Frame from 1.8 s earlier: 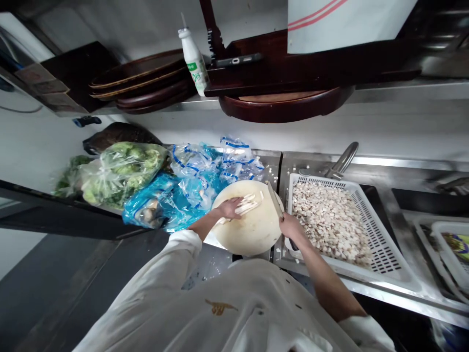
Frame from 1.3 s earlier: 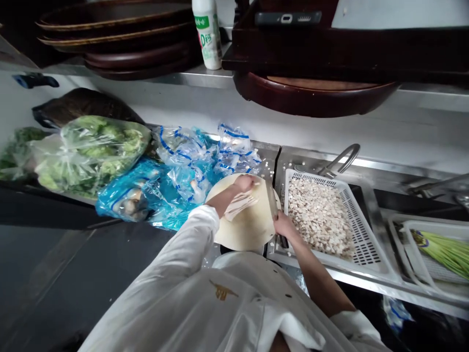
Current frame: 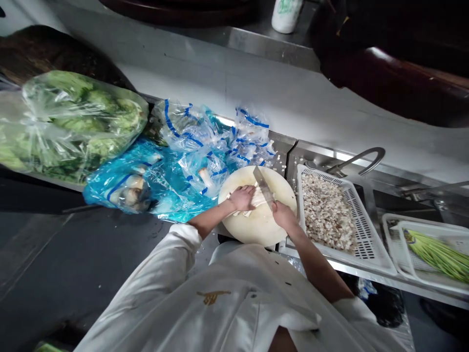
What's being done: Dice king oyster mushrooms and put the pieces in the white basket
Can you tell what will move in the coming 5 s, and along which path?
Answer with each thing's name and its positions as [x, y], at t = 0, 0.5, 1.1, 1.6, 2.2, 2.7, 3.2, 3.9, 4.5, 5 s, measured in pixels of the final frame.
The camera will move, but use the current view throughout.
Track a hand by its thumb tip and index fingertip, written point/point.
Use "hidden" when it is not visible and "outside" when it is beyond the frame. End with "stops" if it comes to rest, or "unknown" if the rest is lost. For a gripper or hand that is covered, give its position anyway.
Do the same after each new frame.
steel cleaver: [265, 188] [263, 188] [257, 190] [255, 193] [267, 197] [274, 194] [264, 192] [255, 194] [270, 181] [260, 203]
bunch of cut king oyster mushroom: [250, 199] [249, 199] [247, 200] [247, 200] [252, 201] [265, 198] [262, 199] [262, 199] [255, 199] [264, 197]
left hand: [256, 208]/[257, 189] [250, 214]/[251, 192] [248, 215]/[249, 193] [244, 208]/[247, 196] [254, 212]/[250, 195] [260, 210]/[257, 190] [257, 213]/[256, 197] [251, 212]/[252, 201] [264, 229]/[270, 231] [252, 219]/[251, 213]
right hand: [273, 202]/[273, 206] [269, 204]/[269, 208] [264, 205]/[265, 208] [262, 208]/[263, 212] [277, 212]/[276, 217] [282, 208]/[280, 212] [272, 207]/[272, 210] [265, 210]/[266, 213] [276, 200]/[276, 206] [269, 220]/[270, 227]

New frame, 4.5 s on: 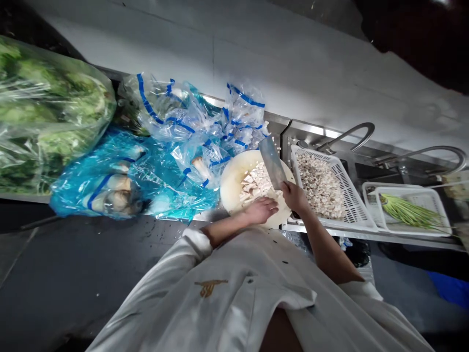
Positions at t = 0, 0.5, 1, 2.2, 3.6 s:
steel cleaver: [273, 165] [265, 188] [255, 182] [242, 191] [281, 191]
bunch of cut king oyster mushroom: [259, 185] [268, 182] [268, 180] [263, 183] [272, 186]
left hand: [271, 212]/[276, 213] [258, 204]/[256, 198] [250, 196]/[250, 191] [239, 211]/[241, 204] [255, 217]/[249, 198]
right hand: [282, 183]/[280, 189] [275, 204]/[276, 209] [266, 201]/[265, 204] [255, 206]/[257, 209] [287, 207]/[284, 212]

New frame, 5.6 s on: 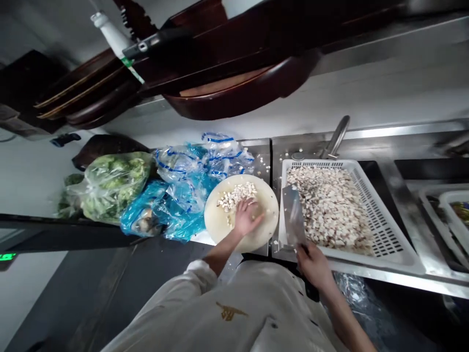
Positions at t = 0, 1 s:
steel cleaver: [294, 219] [254, 224]
left hand: [262, 216]/[258, 206] [249, 213]/[248, 205]
right hand: [297, 244]/[299, 251] [251, 239]/[258, 246]

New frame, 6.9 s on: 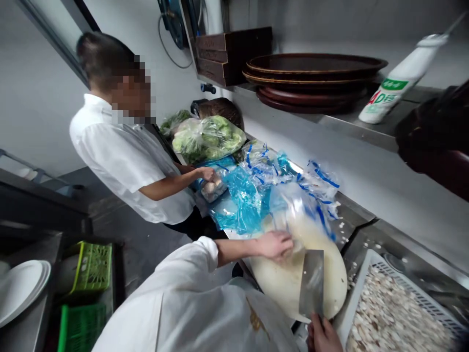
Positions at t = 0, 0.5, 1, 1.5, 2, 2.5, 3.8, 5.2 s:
steel cleaver: hidden [314, 280] [315, 292] [313, 272] [305, 270] [295, 256] [296, 259] [297, 260]
king oyster mushroom: [295, 240] [284, 250] [284, 250] [296, 259] [285, 263] [288, 261] [287, 260] [284, 257]
clear plastic bag with blue stripes: [302, 215] [297, 223] [295, 138] [301, 153] stops
left hand: [286, 256]/[290, 250] [286, 236]/[289, 228] [313, 164]/[307, 147] [293, 271]/[305, 264] [286, 274]/[290, 261] [287, 274]/[291, 261] [287, 268]/[289, 258] [286, 263]/[290, 257]

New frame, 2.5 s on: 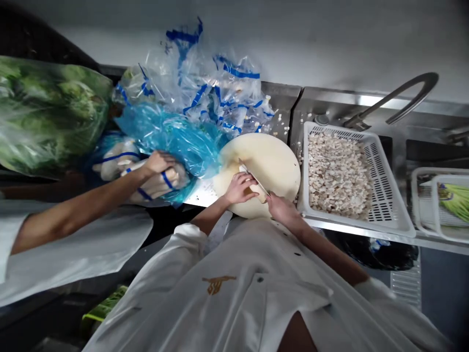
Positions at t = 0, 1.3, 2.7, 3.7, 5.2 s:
steel cleaver: [256, 181] [257, 183] [258, 185] [283, 177] [259, 171]
king oyster mushroom: [254, 187] [254, 187] [250, 186] [242, 189] [249, 189]
left hand: [258, 199]/[256, 186] [255, 195]/[253, 186] [252, 192]/[253, 185] [240, 197]/[251, 190] [255, 188]/[260, 179]
right hand: [267, 199]/[270, 201] [269, 202]/[271, 204] [272, 202]/[271, 206] [290, 200]/[287, 202] [272, 187]/[274, 191]

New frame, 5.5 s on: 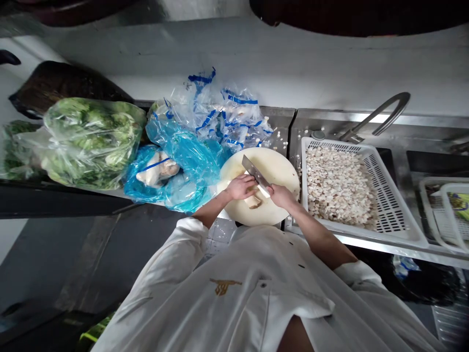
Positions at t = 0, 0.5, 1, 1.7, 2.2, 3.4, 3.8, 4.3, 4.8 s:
steel cleaver: [257, 175] [254, 189] [245, 188] [246, 188] [246, 190] [263, 191] [289, 187] [276, 169] [262, 165]
king oyster mushroom: [251, 196] [252, 193] [250, 192] [249, 190] [248, 189] hidden [256, 181] [253, 174] [252, 175]
left hand: [256, 192]/[260, 185] [247, 203]/[247, 196] [245, 201]/[247, 194] [238, 196]/[243, 192] [234, 193]/[239, 190] unknown
right hand: [268, 189]/[269, 193] [267, 207]/[269, 210] [256, 203]/[260, 206] [255, 204]/[260, 208] [257, 205]/[262, 209] [278, 207]/[276, 208] [295, 203]/[293, 209] [285, 182]/[286, 186] [276, 177]/[278, 181]

